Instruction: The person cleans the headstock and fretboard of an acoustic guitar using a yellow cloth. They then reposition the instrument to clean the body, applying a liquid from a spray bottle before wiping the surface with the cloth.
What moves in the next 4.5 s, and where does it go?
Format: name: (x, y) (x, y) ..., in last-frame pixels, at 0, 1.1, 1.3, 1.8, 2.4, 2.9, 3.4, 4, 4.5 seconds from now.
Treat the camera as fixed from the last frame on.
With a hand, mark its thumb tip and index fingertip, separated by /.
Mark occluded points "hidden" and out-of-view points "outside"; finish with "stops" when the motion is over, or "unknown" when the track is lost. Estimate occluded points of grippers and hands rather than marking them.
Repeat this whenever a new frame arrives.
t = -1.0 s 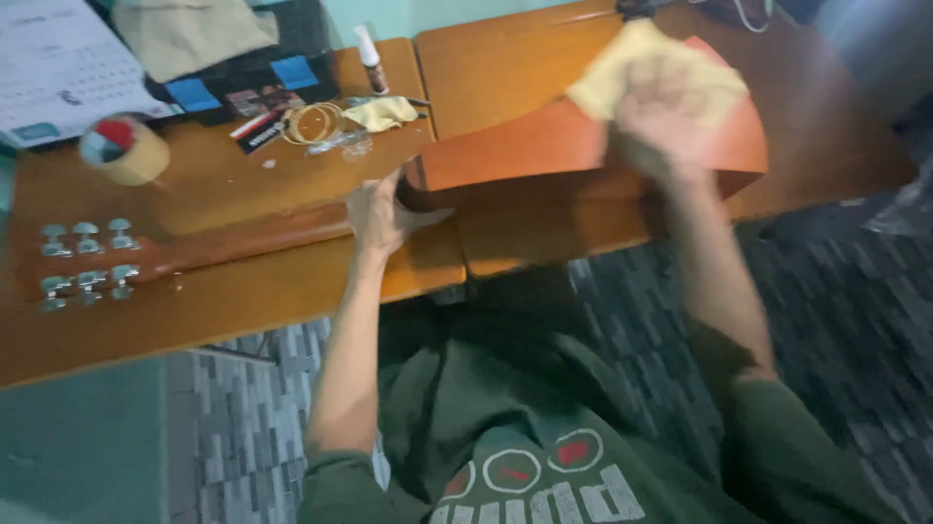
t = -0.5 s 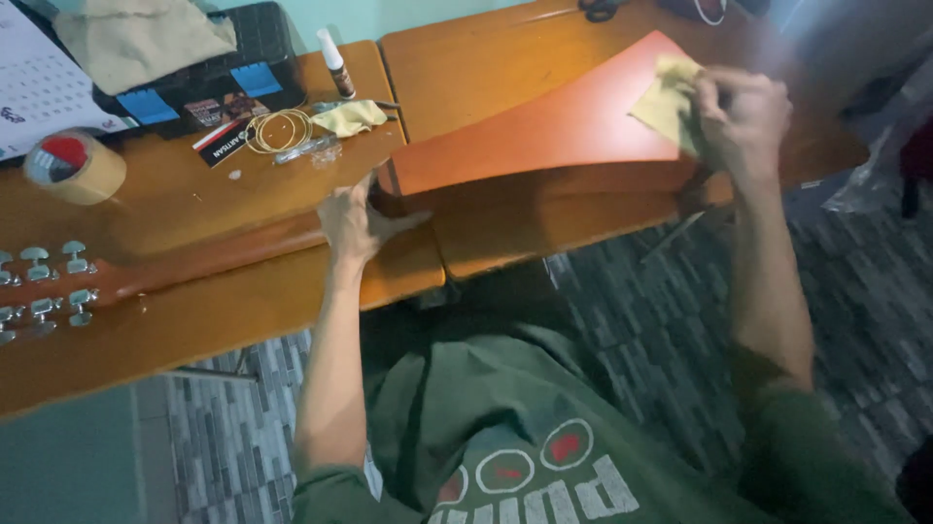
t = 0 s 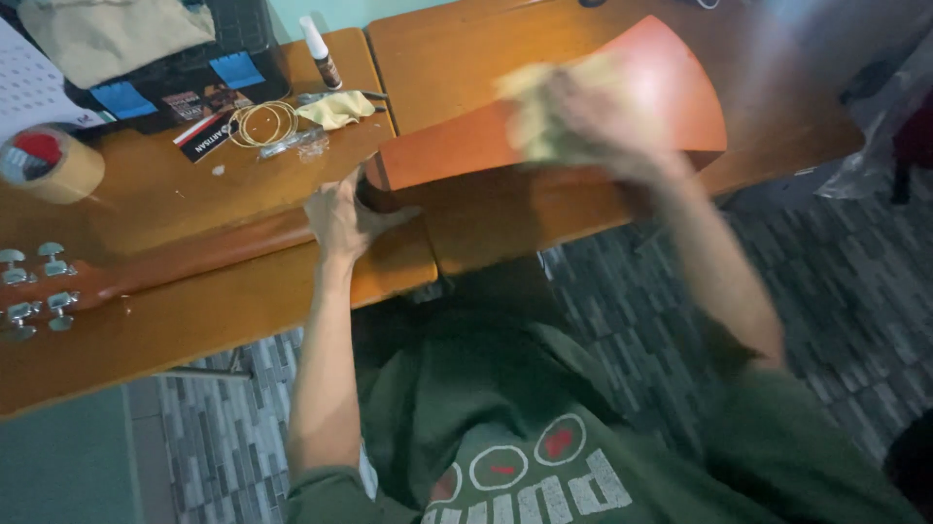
large yellow cleaning cloth: (566, 108) (490, 152) (641, 72) (666, 93) (625, 133) (640, 138) (570, 153) (543, 155) (437, 185)
left hand: (422, 208)/(382, 160) (398, 203)/(379, 171) (423, 210)/(377, 155) (419, 208)/(383, 163) (419, 210)/(384, 164) (407, 205)/(379, 157) (411, 212)/(380, 170) (408, 209)/(382, 157) (398, 200)/(369, 202)
right hand: (570, 103)/(549, 109) (509, 155)/(507, 106) (627, 62)/(651, 13) (609, 102)/(615, 57) (598, 144)/(589, 98) (609, 139)/(604, 94) (555, 169)/(546, 124) (523, 172)/(515, 130) (427, 206)/(404, 161)

